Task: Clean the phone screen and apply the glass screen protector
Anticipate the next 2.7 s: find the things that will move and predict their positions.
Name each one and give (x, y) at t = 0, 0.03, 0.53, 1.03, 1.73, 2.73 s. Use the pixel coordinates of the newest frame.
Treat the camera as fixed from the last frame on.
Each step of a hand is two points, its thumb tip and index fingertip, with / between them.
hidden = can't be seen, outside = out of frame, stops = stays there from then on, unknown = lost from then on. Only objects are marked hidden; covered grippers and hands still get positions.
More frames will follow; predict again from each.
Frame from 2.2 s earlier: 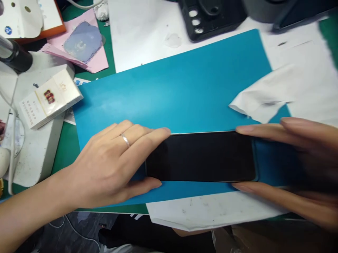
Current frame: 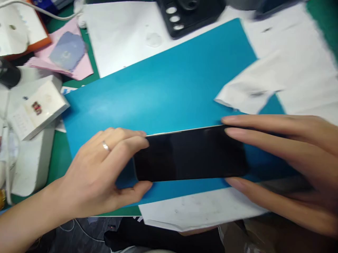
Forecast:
left hand: (145, 178)/(149, 152) (145, 176)/(149, 150) (142, 174)/(148, 126) (142, 173)/(153, 127) (141, 175)/(152, 122) (141, 174)/(150, 122)
right hand: (221, 167)/(215, 130) (222, 168)/(217, 129) (236, 171)/(239, 120) (176, 202)/(149, 178) unknown

